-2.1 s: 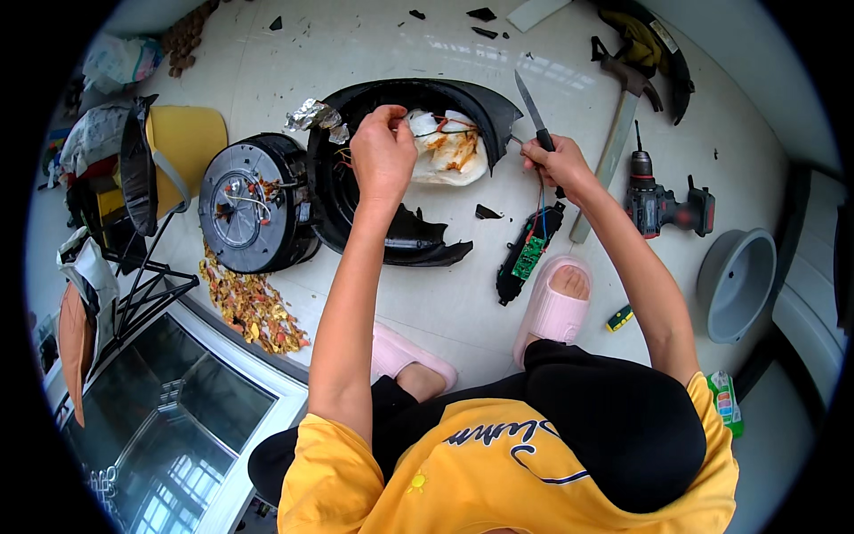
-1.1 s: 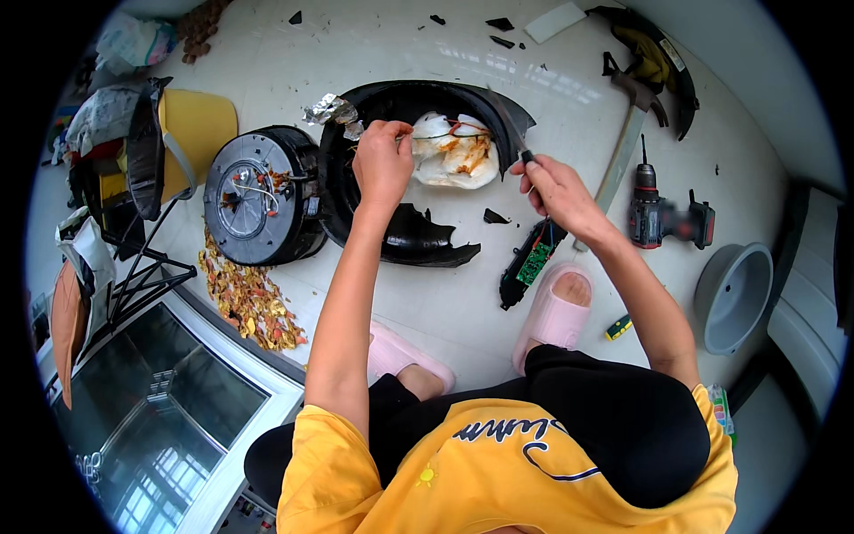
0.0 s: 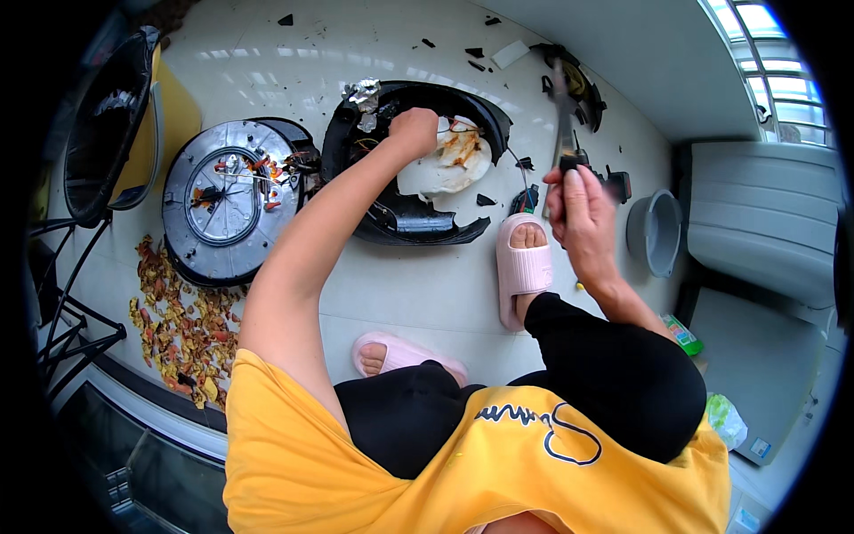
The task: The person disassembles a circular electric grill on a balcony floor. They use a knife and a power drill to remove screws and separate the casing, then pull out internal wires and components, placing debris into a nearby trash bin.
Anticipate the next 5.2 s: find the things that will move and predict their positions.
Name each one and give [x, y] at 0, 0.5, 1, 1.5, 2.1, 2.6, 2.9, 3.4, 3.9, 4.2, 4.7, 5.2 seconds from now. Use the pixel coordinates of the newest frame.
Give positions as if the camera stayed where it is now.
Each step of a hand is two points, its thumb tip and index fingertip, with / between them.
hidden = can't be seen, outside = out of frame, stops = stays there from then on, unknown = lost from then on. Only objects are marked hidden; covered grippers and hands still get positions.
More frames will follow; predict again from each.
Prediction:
black-handled knife: [566, 140] [461, 171] [407, 161] [484, 151] [555, 148] [524, 159] [551, 166] [641, 203] [684, 137] [644, 136] [633, 151] [617, 144]
broken black plastic casing with white insulation: [414, 166] [427, 178] [433, 193] [435, 188] [432, 188] [436, 191] [429, 194] [432, 191] [440, 188] [433, 189] [431, 193] [429, 195]
black control panel with green circuit board and wires: [524, 203] [524, 203] [524, 203] [524, 203] [524, 203] [524, 203] [530, 208] [571, 219] [611, 179] [575, 172] [568, 178] [562, 184]
left hand: [421, 138]/[423, 134] [413, 152]/[413, 152] [388, 149]/[389, 157] [382, 137]/[384, 147] [399, 101]/[402, 79] [465, 153]/[467, 152] [439, 166]/[443, 162] [453, 152]/[451, 142] [469, 145]/[474, 134] [491, 175]/[495, 171] [487, 178]/[487, 175] [479, 178]/[474, 173]
right hand: [566, 175]/[544, 185] [475, 189]/[472, 201] [411, 176]/[416, 187] [376, 167]/[380, 176] [538, 168]/[542, 169] [519, 185]/[522, 185] [542, 187]/[545, 187] [623, 208]/[624, 211] [661, 144]/[660, 147] [624, 149]/[622, 153] [614, 162]/[612, 164] [599, 157]/[598, 160]

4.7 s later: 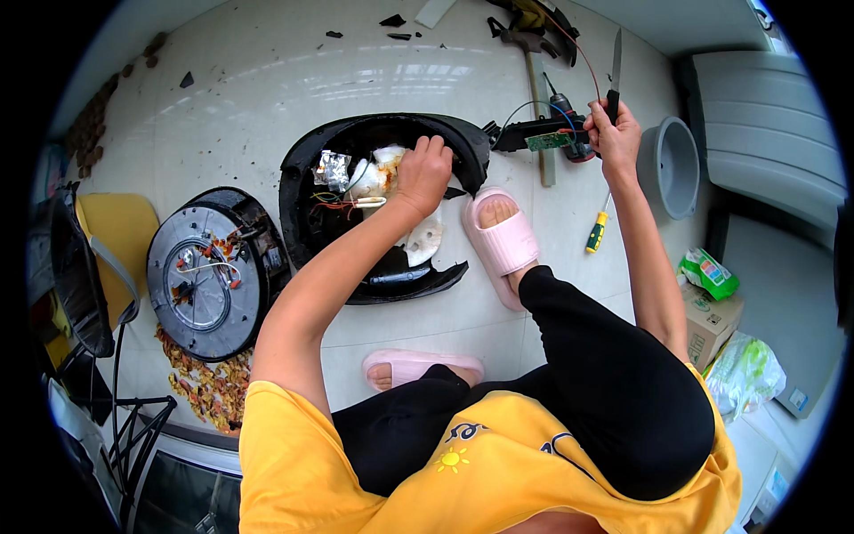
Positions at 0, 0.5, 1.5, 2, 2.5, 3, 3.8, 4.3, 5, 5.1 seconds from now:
black-handled knife: [615, 83] [591, 80] [594, 78] [600, 80] [603, 79] [600, 78] [628, 70] [643, 60] [684, 19] [657, 6]
black control panel with green circuit board and wires: [540, 136] [534, 146] [530, 142] [535, 140] [535, 140] [535, 143] [553, 115] [563, 96] [592, 50] [563, 31]
left hand: [446, 161]/[444, 158] [437, 163]/[429, 160] [444, 170]/[441, 166] [448, 178]/[446, 168] [453, 170]/[446, 165] [451, 161]/[452, 167] [450, 161]/[452, 166] [448, 164]/[457, 162] [446, 185]/[454, 177] [427, 201]/[437, 194]
right hand: [593, 103]/[592, 106] [571, 102]/[572, 106] [578, 99]/[577, 101] [581, 99]/[580, 102] [584, 100]/[583, 102] [582, 98]/[580, 101] [606, 80]/[604, 82] [622, 51]/[622, 54] [661, 14]/[661, 17] outside/[630, 2]

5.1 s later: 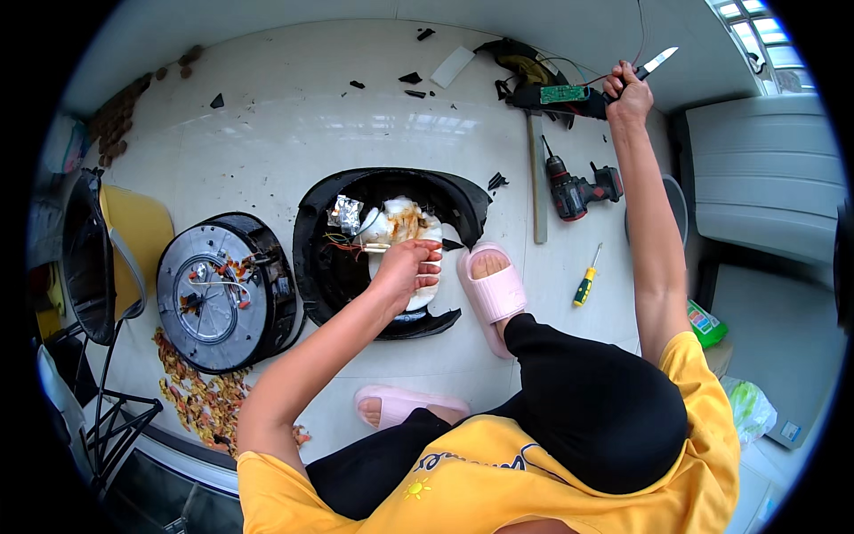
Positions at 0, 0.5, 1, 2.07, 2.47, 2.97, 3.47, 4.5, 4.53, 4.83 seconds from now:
black-handled knife: [649, 68] [605, 69] [448, 172] hidden [170, 10] [314, 19] [457, 50] [423, 159] [412, 170] [329, 230]
broken black plastic casing with white insulation: [387, 251] [387, 251] [381, 252] [84, 236] hidden [57, 230] [206, 117] [362, 175] stops
black control panel with green circuit board and wires: [560, 97] [543, 85] stops
black power cord: hidden hidden hidden hidden [132, 380] [132, 380] [132, 380] [132, 380] [204, 319] [206, 319]
left hand: [426, 252]/[435, 246] [334, 320]/[331, 315] [371, 318]/[367, 311] [101, 359]/[106, 343] [52, 315]/[59, 298] [63, 291]/[71, 275] [176, 223]/[183, 218] [333, 278]/[328, 269] [306, 274]/[304, 263] [314, 248]/[309, 242]
right hand: [622, 61]/[624, 65] [588, 84]/[592, 86] [457, 182]/[468, 185] unknown

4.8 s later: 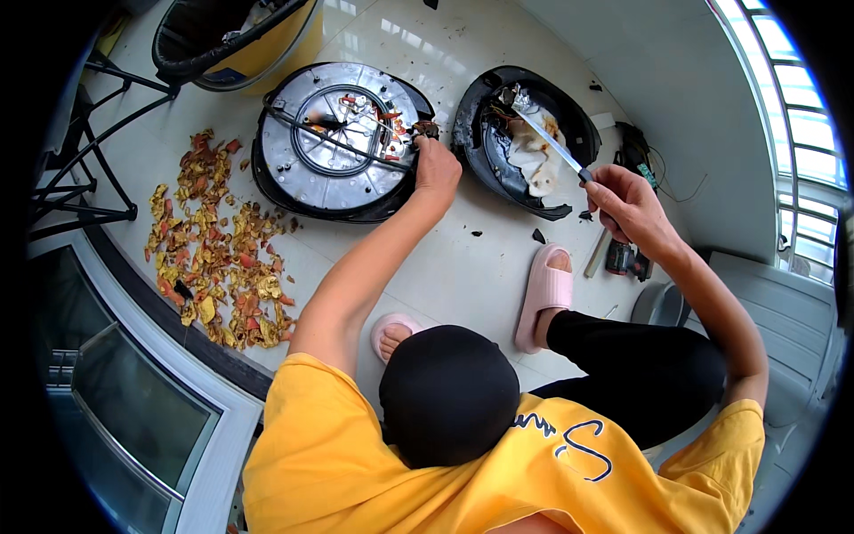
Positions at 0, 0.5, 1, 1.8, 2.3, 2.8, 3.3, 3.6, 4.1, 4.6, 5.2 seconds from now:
black-handled knife: [571, 162] [476, 216] [477, 236] [484, 244] [474, 225] [471, 219] [455, 210] [464, 213] [448, 226] [564, 64] [735, 161]
broken black plastic casing with white insulation: [524, 140] [524, 140] [524, 140] [524, 140] [524, 140] [524, 140] [524, 140] [524, 140] [524, 140] [498, 142] [488, 134]
black power cord: [336, 143] [324, 153] [312, 168] [299, 164] [300, 162] [291, 164] [292, 163] [291, 159] [265, 162] [261, 221] [261, 221]
left hand: [443, 169]/[438, 162] [446, 228]/[444, 220] [447, 233]/[448, 228] [450, 225]/[442, 228] [447, 214]/[439, 215] [447, 207]/[438, 212] [444, 202]/[433, 208] [448, 211]/[437, 216] [400, 161]/[395, 165] [297, 138]/[279, 86] [500, 95]/[468, 77]
right hand: [591, 183]/[588, 190] [488, 234]/[498, 245] [484, 255]/[491, 261] [495, 277]/[499, 279] [485, 248]/[490, 257] [485, 254]/[487, 256] [467, 244]/[468, 242] [476, 248]/[477, 249] [462, 262]/[464, 264] [551, 97]/[561, 113] [728, 175]/[726, 191]

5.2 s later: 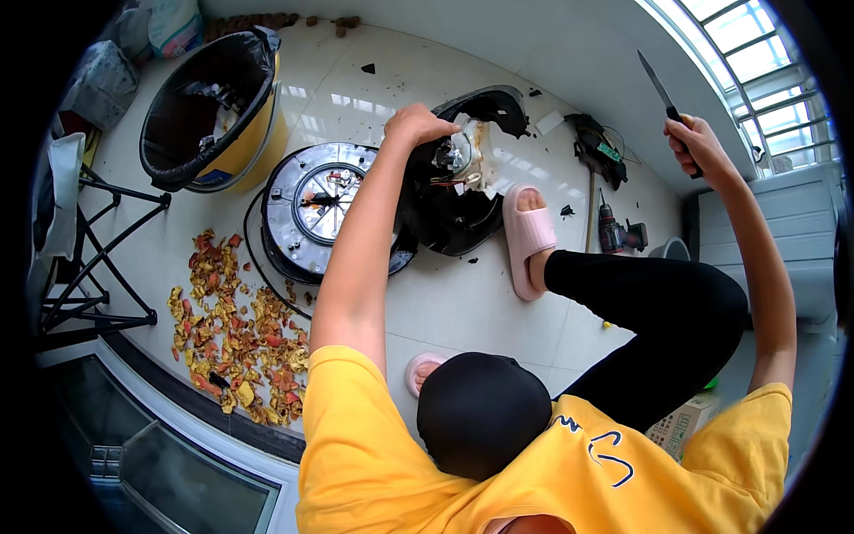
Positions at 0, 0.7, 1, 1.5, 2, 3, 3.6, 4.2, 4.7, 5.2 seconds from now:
black-handled knife: [669, 107] [562, 171] [542, 178] [570, 173] [558, 171] [566, 203] [450, 195] [529, 189] [545, 200] [552, 212]
broken black plastic casing with white insulation: [460, 171] [295, 57] [132, 56] [170, 75] [171, 85] [185, 84] stops
round hinged electric grill: [327, 211] [327, 211] [327, 211] [327, 211] [327, 211] [327, 211] [346, 211] [448, 201] [478, 181] [499, 163]
left hand: [457, 133]/[426, 127] [172, 104]/[188, 108] [110, 132]/[110, 136] [152, 136]/[148, 157] [141, 137]/[143, 170] [242, 234]/[243, 241] [245, 246]/[266, 244] [376, 274]/[382, 271] [399, 242]/[404, 244] [447, 199]/[442, 212]
right hand: [667, 122]/[672, 136] [559, 183]/[561, 191] [539, 192]/[542, 199] [565, 183]/[565, 192] [554, 182]/[554, 192] [562, 220]/[564, 230] [446, 209]/[439, 208] [522, 206]/[513, 195] [544, 213]/[542, 215] [535, 207]/[547, 166]

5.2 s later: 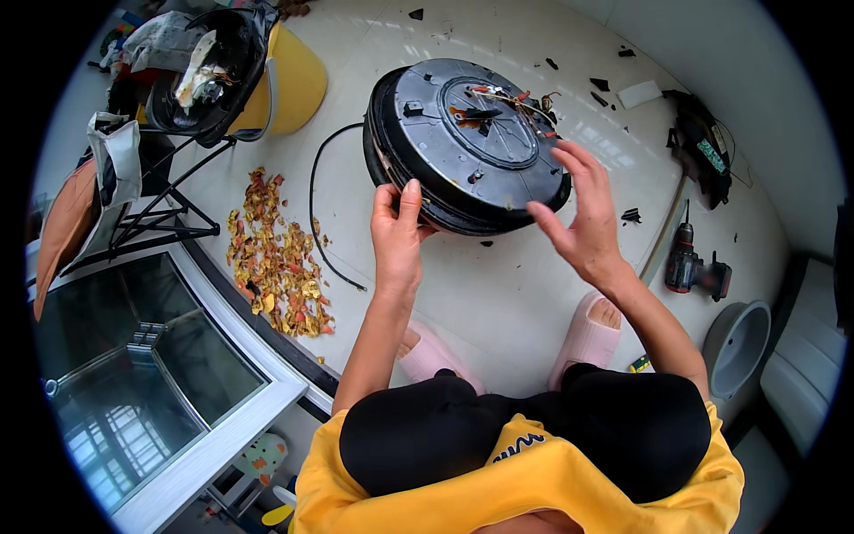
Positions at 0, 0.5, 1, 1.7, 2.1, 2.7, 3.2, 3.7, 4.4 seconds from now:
black-handled knife: [598, 211] [596, 233] stops
round hinged electric grill: [467, 144] [463, 115] [502, 115] [493, 163] [491, 172] [501, 165] [509, 168] [506, 172] [509, 162]
left hand: [411, 181]/[416, 192] [451, 136]/[443, 152] [422, 143]/[421, 151] [344, 218]/[351, 211] [343, 228]/[366, 217] [359, 213]/[375, 206] [366, 217]/[376, 209] [365, 217]/[375, 209] [348, 183]/[361, 177]
right hand: [536, 205]/[562, 152] [494, 153]/[509, 90] [636, 44]/[633, 29] [679, 145]/[673, 143] [678, 166]/[677, 161] [675, 147]/[686, 132] [695, 160]/[700, 148] [689, 183]/[693, 179] [698, 178]/[712, 151]

